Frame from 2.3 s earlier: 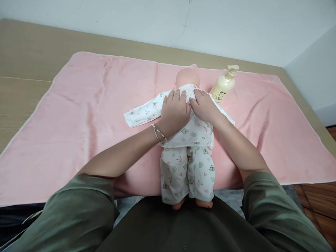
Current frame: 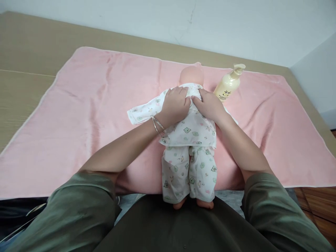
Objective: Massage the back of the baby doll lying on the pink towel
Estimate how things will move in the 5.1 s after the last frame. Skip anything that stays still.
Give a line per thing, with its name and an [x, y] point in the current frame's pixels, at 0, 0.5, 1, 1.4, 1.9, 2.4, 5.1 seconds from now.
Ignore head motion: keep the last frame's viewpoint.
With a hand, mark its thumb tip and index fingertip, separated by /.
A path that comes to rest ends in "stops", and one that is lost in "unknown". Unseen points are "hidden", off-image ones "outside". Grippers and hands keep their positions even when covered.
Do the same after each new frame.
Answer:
left hand: [187, 97]/[189, 94] [187, 97]/[189, 93] [190, 101]/[191, 92] [186, 97]/[188, 95] [191, 103]/[191, 93] [187, 98]/[187, 95] [186, 97]/[186, 99]
right hand: [192, 95]/[194, 98] [192, 96]/[194, 99] [192, 95]/[194, 98] [193, 97]/[194, 90] [195, 95]/[195, 97] [195, 101]/[194, 100] [193, 98]/[192, 101]

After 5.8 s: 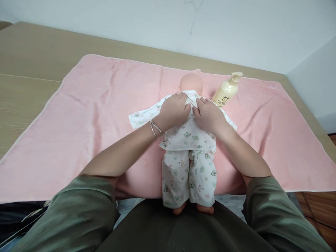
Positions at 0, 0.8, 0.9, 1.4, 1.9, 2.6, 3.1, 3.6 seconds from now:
left hand: [185, 104]/[186, 104] [187, 104]/[187, 100] [190, 109]/[190, 102] [187, 103]/[187, 100] [183, 97]/[187, 96] [168, 79]/[162, 57] [178, 93]/[180, 76] [205, 91]/[209, 87]
right hand: [194, 106]/[194, 105] [193, 104]/[193, 101] [193, 100]/[195, 98] [192, 106]/[196, 96] [192, 104]/[187, 91] [185, 110]/[179, 95] [229, 102]/[212, 111] [291, 65]/[259, 69]

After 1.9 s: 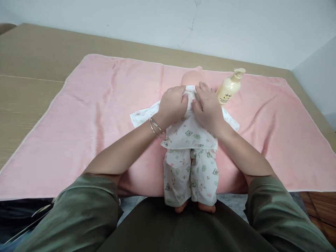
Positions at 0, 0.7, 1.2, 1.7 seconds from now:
left hand: [184, 95]/[189, 94] [168, 77]/[162, 54] [178, 91]/[180, 74] [207, 89]/[210, 84]
right hand: [193, 102]/[188, 89] [186, 108]/[180, 93] [231, 99]/[214, 109] [298, 58]/[263, 64]

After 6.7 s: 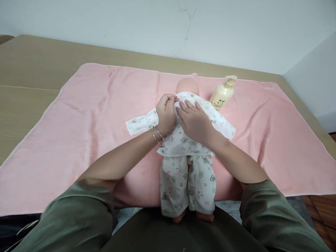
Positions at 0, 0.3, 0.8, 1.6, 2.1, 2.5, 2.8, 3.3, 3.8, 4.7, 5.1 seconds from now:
left hand: [171, 98]/[177, 101] [172, 98]/[177, 100] [179, 110]/[183, 100] [183, 107]/[184, 107] [186, 110]/[186, 107] [187, 110]/[186, 103] [187, 113]/[187, 104] [188, 113]/[187, 105] [188, 113]/[186, 105] [184, 109]/[184, 104] [183, 109]/[183, 109]
right hand: [183, 115]/[176, 107] [186, 110]/[191, 98] [192, 104]/[198, 100] [193, 110]/[195, 111] [193, 106]/[196, 106] [192, 103]/[195, 106] [192, 103]/[195, 105] [192, 103]/[194, 105] [192, 104]/[194, 107] [191, 106]/[194, 101] [192, 111]/[196, 110]

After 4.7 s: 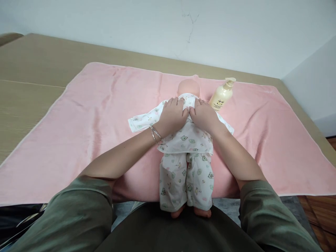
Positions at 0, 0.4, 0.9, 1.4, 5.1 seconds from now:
left hand: [185, 109]/[185, 104] [184, 108]/[184, 109] [183, 109]/[183, 109] [184, 110]/[185, 111] [180, 108]/[181, 100]
right hand: [192, 106]/[195, 101] [192, 111]/[196, 110] [192, 108]/[193, 108] [192, 105]/[192, 104] unknown

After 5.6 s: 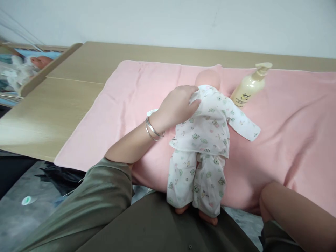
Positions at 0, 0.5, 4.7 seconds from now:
left hand: [198, 100]/[200, 92] [264, 50]/[254, 55] [159, 93]/[166, 54]

